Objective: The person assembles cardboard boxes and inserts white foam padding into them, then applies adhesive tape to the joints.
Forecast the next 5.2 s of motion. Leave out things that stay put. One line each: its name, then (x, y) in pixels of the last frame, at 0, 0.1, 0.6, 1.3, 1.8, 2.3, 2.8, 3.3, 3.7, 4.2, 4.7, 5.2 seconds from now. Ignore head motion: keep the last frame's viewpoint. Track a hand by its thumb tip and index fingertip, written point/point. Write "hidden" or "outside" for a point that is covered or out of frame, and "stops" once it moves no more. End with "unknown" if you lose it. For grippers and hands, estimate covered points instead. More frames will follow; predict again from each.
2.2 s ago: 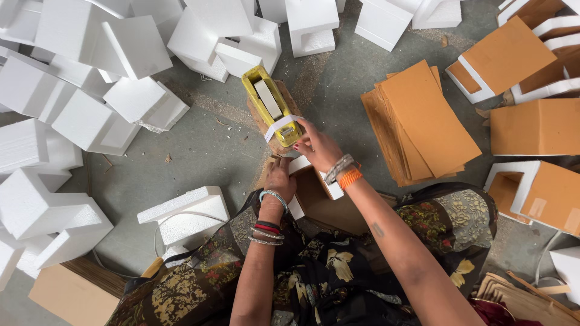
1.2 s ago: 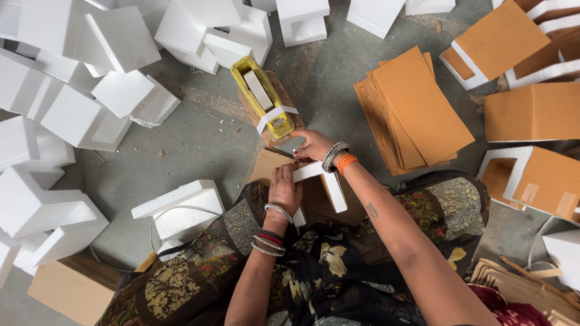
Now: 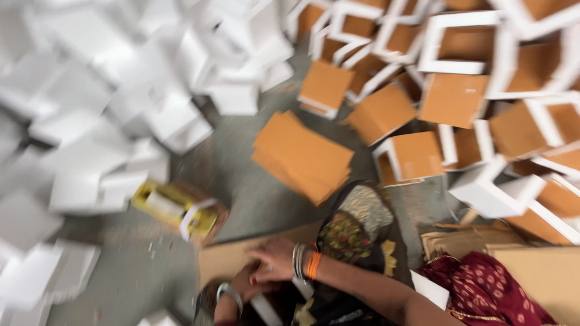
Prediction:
foam U-piece covered with cardboard: (279, 297) (278, 286) (275, 277) hidden hidden hidden hidden hidden hidden hidden hidden hidden
white U-shaped foam piece: hidden (254, 14) (254, 14) (254, 14) (254, 14) (254, 14) (254, 14) (254, 14) (254, 14) (254, 14) (254, 14) (225, 170)
left hand: (275, 290)/(268, 267) (276, 292)/(263, 265) (273, 280)/(258, 260) (265, 263)/(253, 248) (285, 270)/(277, 255) (284, 285)/(281, 266) outside (233, 272)/(211, 260) (229, 282)/(208, 267) (231, 282)/(211, 265) (240, 281)/(216, 262) (237, 280)/(213, 261)
right hand: (256, 280)/(248, 252) (271, 285)/(264, 253) (285, 292)/(274, 275) (424, 61)/(430, 51) (315, 200)/(317, 194) (300, 245)/(297, 234) (288, 224)/(285, 213) (302, 177)/(314, 138) (294, 174)/(309, 139) (228, 153)/(220, 128) (201, 111)/(184, 89) (247, 174)/(246, 164)

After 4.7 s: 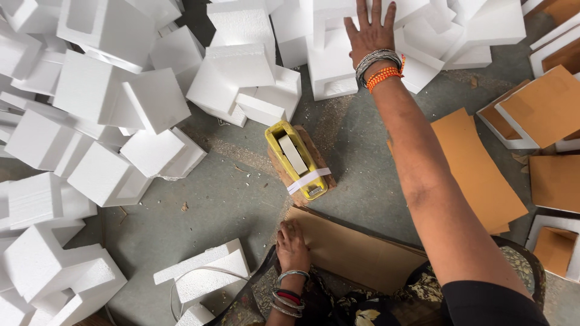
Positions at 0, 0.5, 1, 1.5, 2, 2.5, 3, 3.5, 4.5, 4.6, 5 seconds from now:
white U-shaped foam piece: (335, 23) (357, 147) (352, 248) (355, 255) (362, 263) (343, 260) (329, 249) (335, 250) (322, 242) (323, 243) (326, 245)
brown cardboard sheet: (352, 252) (352, 252) (352, 252) (317, 234) (310, 234) (310, 234) (367, 260) (365, 269) (346, 272) (344, 273) (340, 282)
left hand: (306, 246)/(292, 218) (302, 242)/(288, 214) (293, 234)/(287, 213) (319, 227)/(311, 218) (361, 267)/(323, 221) (323, 250)/(310, 218) (309, 240)/(298, 213) (309, 238)/(301, 211) (313, 226)/(304, 210) (314, 227)/(305, 212) (315, 227)/(308, 213)
right hand: (352, 52)/(348, 16) (386, 163)/(393, 151) (377, 234)/(378, 233) (373, 236)/(374, 233) (376, 238)/(370, 237) (378, 223)/(378, 212) (372, 248)/(375, 225) (363, 262)/(353, 228) (334, 265)/(334, 245) (337, 266)/(335, 246) (338, 224)/(341, 192)

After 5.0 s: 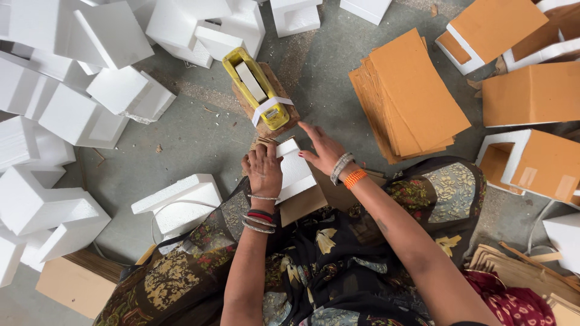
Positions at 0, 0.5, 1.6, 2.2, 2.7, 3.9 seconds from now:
brown cardboard sheet: (302, 203) (302, 204) (306, 204) (304, 205) (286, 215) (294, 221)
orange cardboard sheet: (420, 90) (420, 90) (418, 92) (416, 110) (316, 189) (280, 192)
left hand: (281, 159)/(273, 145) (279, 166)/(249, 138) (282, 158)/(275, 145) (279, 158)/(272, 144) (278, 163)/(270, 150) (280, 169)/(272, 149)
right hand: (302, 154)/(304, 124) (290, 154)/(290, 134) (416, 74)/(402, 31) (425, 82)/(433, 68) (365, 157)/(359, 150) (282, 175)/(280, 145)

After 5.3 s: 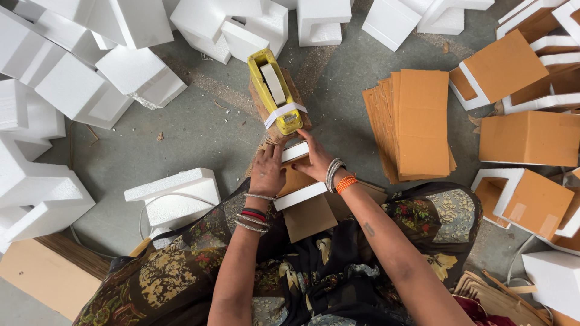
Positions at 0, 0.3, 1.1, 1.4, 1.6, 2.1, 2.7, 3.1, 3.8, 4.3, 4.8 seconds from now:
orange cardboard sheet: (297, 179) (296, 177) (296, 168) (296, 166) (297, 165) (296, 167) (296, 167) (297, 171) (302, 177) stops
left hand: (282, 172)/(282, 139) (284, 166)/(276, 144) (287, 156)/(279, 140) (287, 156)/(280, 139) (287, 154)/(279, 141) (284, 155)/(279, 138) (283, 157)/(279, 140) (283, 160)/(281, 142) stops
right hand: (294, 167)/(301, 129) (298, 160)/(302, 142) (301, 149)/(299, 133) (294, 106)/(294, 109) (288, 121)/(291, 122) (300, 155)/(302, 155) (308, 147)/(308, 126) (294, 138)/(298, 107) (299, 142)/(300, 112) (309, 143)/(306, 130) (303, 158)/(306, 143)

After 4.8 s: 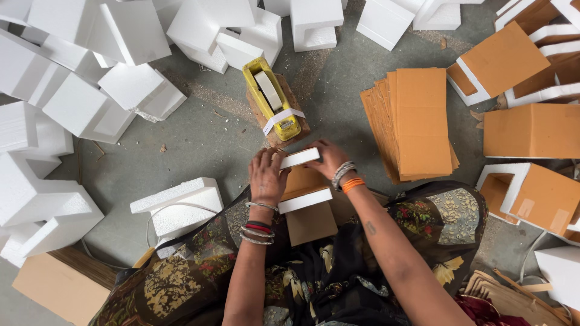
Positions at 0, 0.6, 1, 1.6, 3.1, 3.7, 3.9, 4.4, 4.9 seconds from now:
white U-shaped foam piece: (302, 179) (309, 176) (310, 173) (309, 171) (311, 172) (314, 176) (312, 176) (312, 182) (312, 184)
brown cardboard sheet: (311, 222) (316, 221) (318, 223) (318, 222) (322, 220) stops
left hand: (286, 171)/(283, 152) (290, 167)/(285, 151) (292, 164)/(286, 147) (291, 163)/(284, 147) (304, 161)/(293, 150) (301, 167)/(291, 150) (301, 167)/(288, 147) (300, 174)/(286, 161) (303, 175)/(296, 156)
right hand: (306, 164)/(308, 148) (282, 113)/(288, 118) (302, 168)/(302, 167) (304, 172)/(303, 174) (302, 173)/(301, 175) (298, 138)/(301, 119) (288, 138)/(288, 108) (290, 148)/(295, 111) (292, 147)/(300, 121)

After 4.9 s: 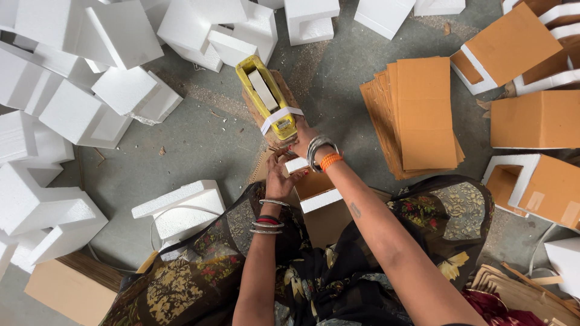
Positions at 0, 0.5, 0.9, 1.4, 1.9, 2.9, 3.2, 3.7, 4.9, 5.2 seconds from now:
white U-shaped foam piece: (314, 183) (318, 188) (341, 155) (306, 184) (301, 176) stops
brown cardboard sheet: (326, 223) (328, 226) (347, 149) (313, 207) (306, 199) stops
orange cardboard sheet: (313, 185) (312, 193) (338, 155) (313, 185) (305, 175) (298, 180) (302, 178) stops
left hand: (304, 174)/(296, 155) (301, 178)/(290, 159) (335, 178)/(311, 162) (306, 167)/(298, 149) (295, 164)/(285, 142) (291, 170)/(266, 143) (290, 166)/(274, 148) (286, 167)/(278, 149) stops
right hand: (292, 146)/(299, 119) (309, 178)/(304, 159) (357, 156)/(372, 135) (331, 207)/(339, 187) (302, 117)/(303, 114) (302, 162)/(301, 142) (299, 162)/(298, 144) (304, 123)/(297, 116) (302, 160)/(311, 135) (308, 140)/(304, 116)

